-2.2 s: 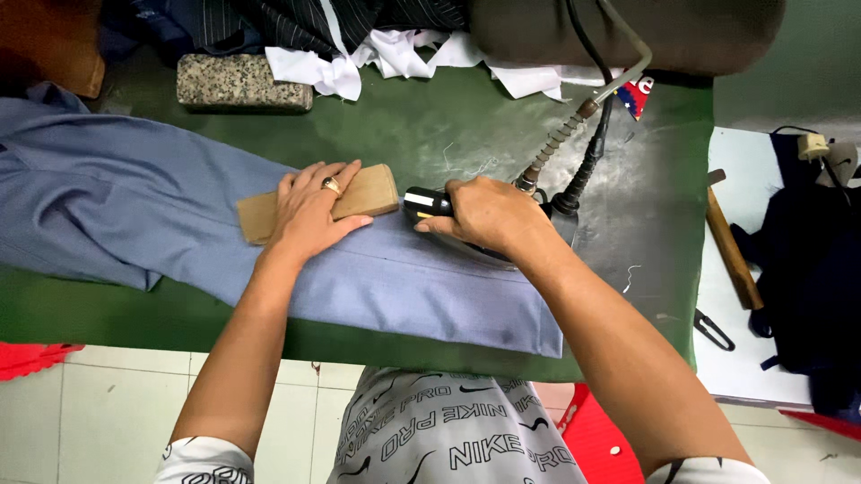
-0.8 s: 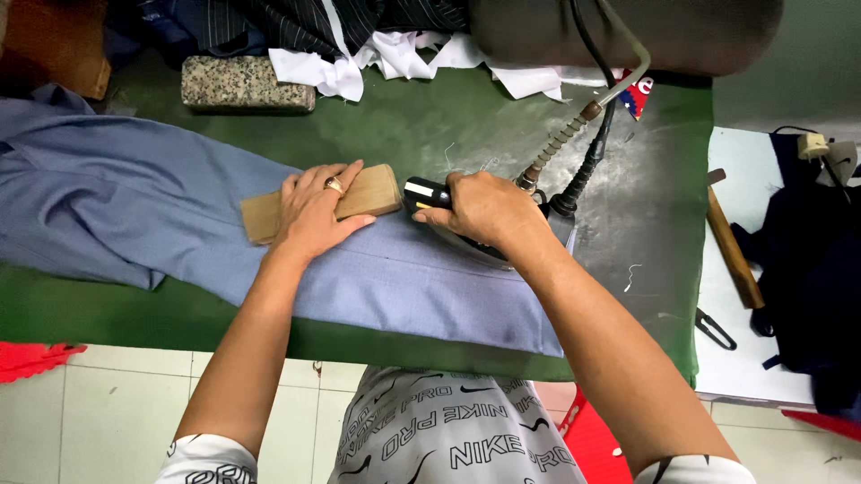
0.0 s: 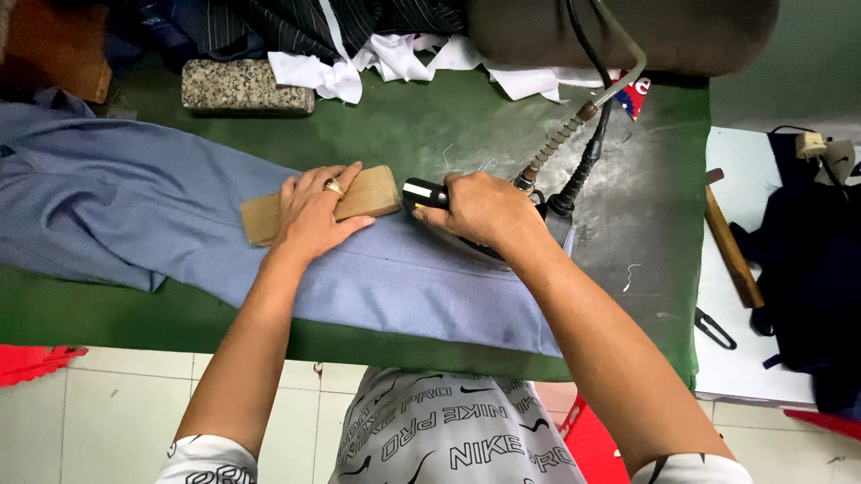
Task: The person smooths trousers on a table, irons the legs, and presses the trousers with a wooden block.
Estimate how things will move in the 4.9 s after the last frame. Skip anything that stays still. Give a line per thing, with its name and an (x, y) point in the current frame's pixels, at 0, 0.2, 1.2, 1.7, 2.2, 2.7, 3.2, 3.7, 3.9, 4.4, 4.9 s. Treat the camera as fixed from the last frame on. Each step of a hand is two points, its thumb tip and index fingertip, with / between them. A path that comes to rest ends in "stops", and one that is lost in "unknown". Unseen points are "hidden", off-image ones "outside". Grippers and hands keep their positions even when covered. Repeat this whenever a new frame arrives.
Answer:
steam iron with black handle: (484, 221) (484, 221) (578, 268) (630, 341) (636, 351) (590, 326) (544, 304) (546, 340) (551, 343) (543, 352) (519, 351)
wooden block: (320, 206) (319, 206) (415, 217) (494, 224) (519, 224) stops
left hand: (369, 222)/(360, 165) (370, 222)/(361, 166) (454, 249)/(464, 194) (529, 254)/(545, 202) (529, 278)/(536, 239) (540, 387)/(543, 378) (545, 398)/(556, 362) (497, 412)/(492, 415) (385, 355)/(388, 351) (316, 314)/(314, 323) (316, 318)/(316, 323)
right hand: (418, 213)/(453, 205) (418, 213)/(453, 206) (536, 236)/(565, 237) (591, 309)/(612, 310) (596, 336)/(617, 328) (542, 319)/(574, 307) (498, 318)/(519, 292) (518, 360)/(530, 337) (525, 362)/(531, 338) (522, 363)/(527, 338) (488, 367)/(499, 340)

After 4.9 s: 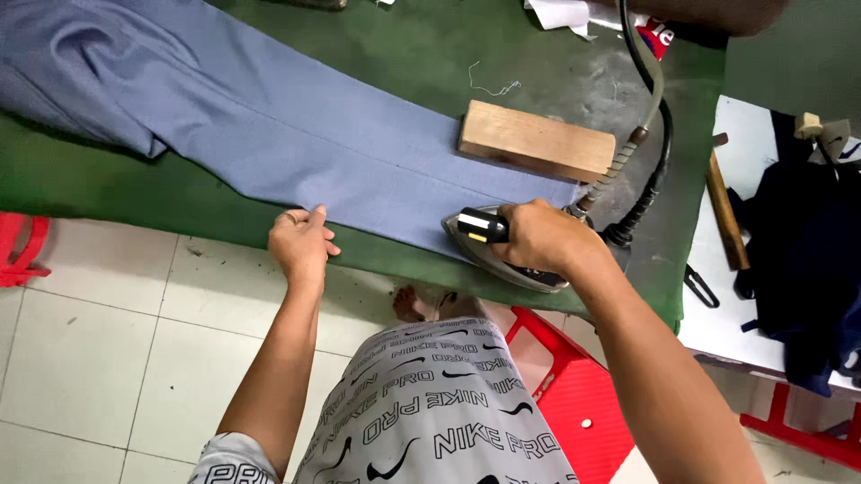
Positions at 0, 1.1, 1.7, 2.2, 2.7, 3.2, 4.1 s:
steam iron with black handle: (525, 246) (492, 242) (499, 222) (483, 204) (494, 188) (463, 157) (468, 183)
speckled granite block: (316, 3) (316, 3) (316, 3) (316, 3) (316, 3) outside (404, 103)
left hand: (320, 210)/(318, 217) (408, 174)/(397, 148) (439, 137)/(441, 110) (438, 137)/(437, 106) (326, 49)/(332, 25) (290, 17)/outside (394, 134)/(428, 104)
right hand: (493, 255)/(505, 238) (439, 249)/(476, 222) (451, 227)/(488, 208) (429, 194)/(467, 191) (439, 199)/(473, 192) (403, 151)/(444, 163) (396, 177)/(440, 182)

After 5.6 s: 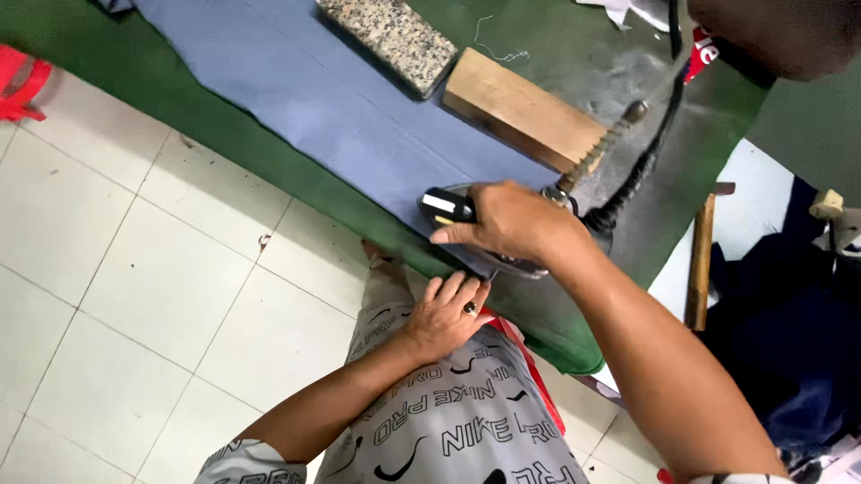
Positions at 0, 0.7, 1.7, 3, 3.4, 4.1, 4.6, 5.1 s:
steam iron with black handle: (504, 229) (444, 235) (331, 135) (350, 187) (359, 187) (386, 144) (385, 160) (358, 154)
left hand: (491, 314)/(487, 281) (252, 111)/(253, 127) (239, 98)/(231, 106) (241, 100)/(240, 86) (242, 102)/(243, 87) (322, 123)/(351, 77) (312, 132)/(339, 78) (303, 100)/(336, 70)
right hand: (427, 238)/(474, 223) (400, 208)/(432, 216) (258, 129)/(322, 127) (295, 171)/(349, 174) (303, 171)/(357, 176) (328, 135)/(373, 148) (327, 143)/(376, 167) (286, 132)/(339, 143)

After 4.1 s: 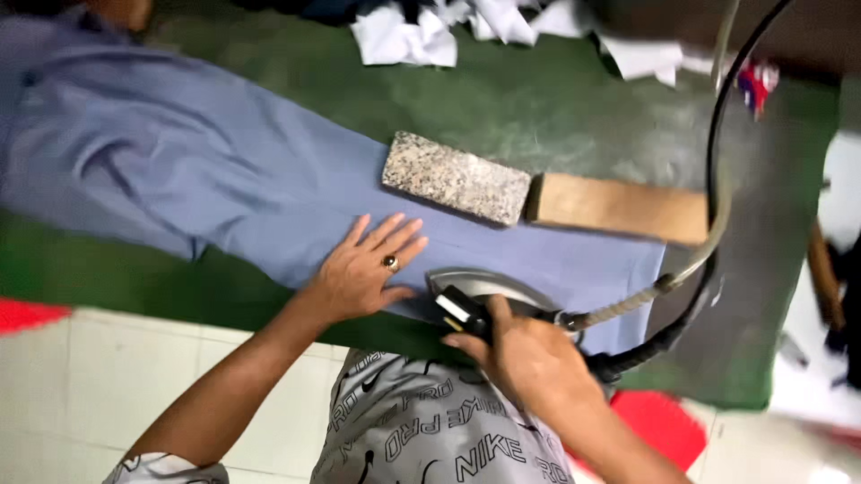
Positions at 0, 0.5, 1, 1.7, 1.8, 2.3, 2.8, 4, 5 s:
steam iron with black handle: (509, 320) (509, 330) (477, 330) (485, 321) (520, 336) (611, 384) (619, 389) (688, 409) (680, 426)
wooden block: (619, 208) (619, 208) (619, 208) (619, 208) (634, 208) (620, 273) (406, 297) (529, 341) (533, 340)
left hand: (414, 292)/(425, 239) (400, 295)/(409, 239) (389, 278)/(407, 237) (586, 227)/(631, 181) (605, 241)/(653, 193) (618, 310)/(667, 262) (415, 332)/(452, 316) (538, 378)/(592, 364) (550, 380)/(596, 366)
right hand: (456, 338)/(490, 320) (451, 339)/(496, 332) (408, 341)/(453, 323) (433, 317)/(455, 318) (486, 333)/(481, 337) (582, 384)/(573, 383) (582, 387)/(581, 388) (662, 394)/(671, 381) (666, 407)/(677, 397)

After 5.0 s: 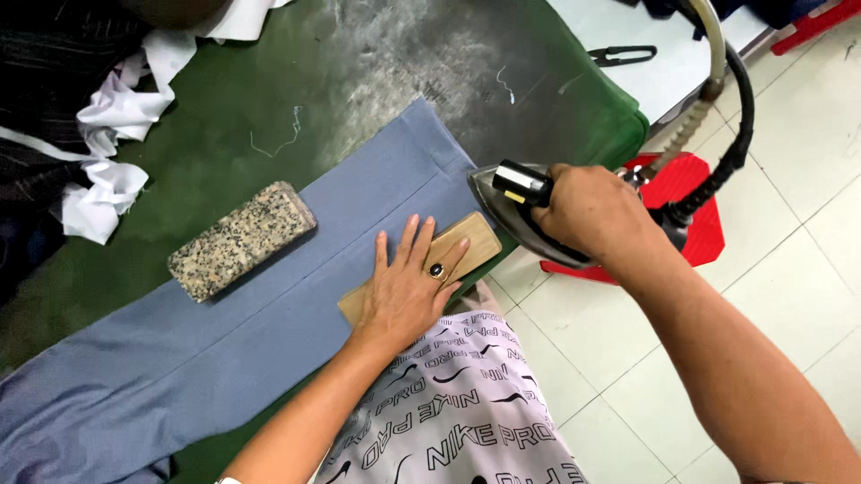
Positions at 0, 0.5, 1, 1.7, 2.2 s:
steam iron with black handle: (565, 215) (590, 219) (600, 201) (501, 183) (469, 250)
wooden block: (420, 272) (437, 258) (453, 242) (362, 319) (314, 357)
left hand: (459, 285)/(468, 243) (477, 270)/(489, 227) (486, 261)/(500, 213) (397, 328)/(407, 290) (350, 373)/(356, 337)
right hand: (537, 216)/(548, 196) (557, 224)/(572, 200) (569, 203)/(589, 181) (474, 230)/(476, 203) (453, 294)/(462, 275)

